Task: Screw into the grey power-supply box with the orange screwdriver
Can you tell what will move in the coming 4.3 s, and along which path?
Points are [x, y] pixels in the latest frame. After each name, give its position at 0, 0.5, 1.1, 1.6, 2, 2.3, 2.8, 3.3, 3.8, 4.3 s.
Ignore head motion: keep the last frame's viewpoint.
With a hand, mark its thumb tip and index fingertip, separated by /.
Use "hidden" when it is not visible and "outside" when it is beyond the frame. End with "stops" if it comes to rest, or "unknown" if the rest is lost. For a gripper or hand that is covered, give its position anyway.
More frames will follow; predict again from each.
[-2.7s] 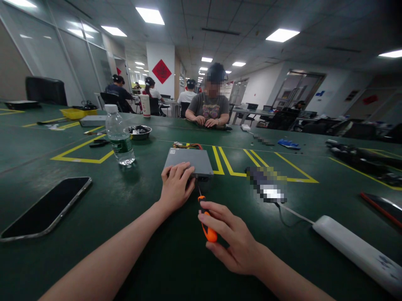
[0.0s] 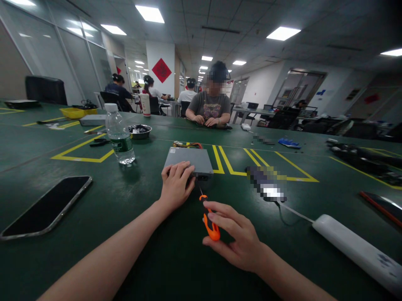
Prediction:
orange and black screwdriver: [207, 212] [208, 212] [234, 208] [233, 207] [227, 211] [222, 213] [223, 212] [223, 212] [223, 213] [220, 214]
right hand: [210, 241]/[207, 219] [208, 243]/[209, 218] [240, 223]/[239, 211] [238, 222]/[237, 209] [228, 230]/[219, 220] [227, 242]/[220, 221] [227, 239]/[220, 217] [229, 240]/[220, 218] [228, 240]/[220, 218] [223, 241]/[217, 218]

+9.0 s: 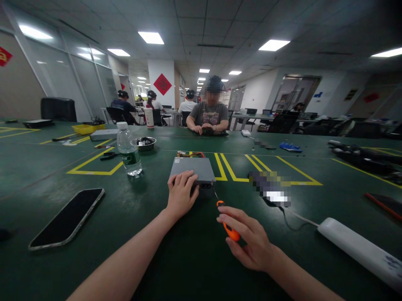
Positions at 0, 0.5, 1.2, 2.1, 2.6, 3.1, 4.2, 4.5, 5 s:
orange and black screwdriver: [225, 217] [225, 216] [227, 215] [217, 216] [209, 220] [204, 223] [211, 220] [208, 219] [208, 219]
right hand: [229, 239]/[222, 220] [228, 237]/[222, 221] [230, 236]/[223, 218] [218, 237]/[214, 219] [210, 245]/[203, 228] [206, 255]/[199, 230] [210, 250]/[209, 229] [212, 246]/[204, 226] [211, 248]/[204, 229]

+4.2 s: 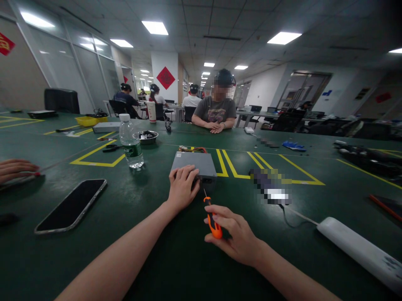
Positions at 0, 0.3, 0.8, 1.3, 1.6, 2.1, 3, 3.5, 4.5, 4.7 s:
right hand: [209, 241]/[209, 222] [212, 238]/[204, 219] [210, 240]/[204, 221] [209, 242]/[204, 224] [210, 241]/[202, 221] [210, 239]/[202, 221] [208, 243]/[201, 221] [207, 243]/[198, 225] [206, 245]/[202, 223] [209, 246]/[204, 218]

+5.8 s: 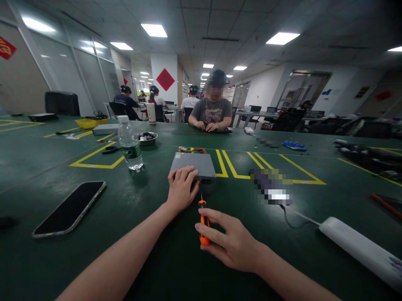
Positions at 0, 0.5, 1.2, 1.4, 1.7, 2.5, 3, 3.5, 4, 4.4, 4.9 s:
orange and black screwdriver: [203, 217] [207, 215] [226, 213] [226, 213] [228, 212] [234, 209] [224, 211] [220, 213] stops
right hand: [206, 244]/[199, 227] [209, 243]/[204, 223] [231, 232]/[227, 218] [230, 232]/[227, 217] [233, 230]/[229, 216] [239, 222]/[236, 214] [229, 233]/[221, 217] [223, 236]/[217, 218] [221, 237]/[215, 219] [222, 239]/[213, 218] [222, 238]/[212, 218]

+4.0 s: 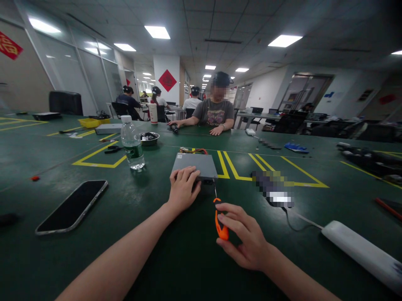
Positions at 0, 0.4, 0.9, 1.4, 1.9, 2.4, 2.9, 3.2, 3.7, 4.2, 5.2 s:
right hand: [222, 239]/[217, 220] [223, 240]/[215, 219] [223, 239]/[214, 219] [221, 240]/[212, 222] [221, 239]/[214, 220] [221, 240]/[216, 220] [220, 240]/[217, 221] [220, 238]/[214, 219] [219, 239]/[214, 220] [223, 235]/[220, 218] [226, 233]/[226, 214]

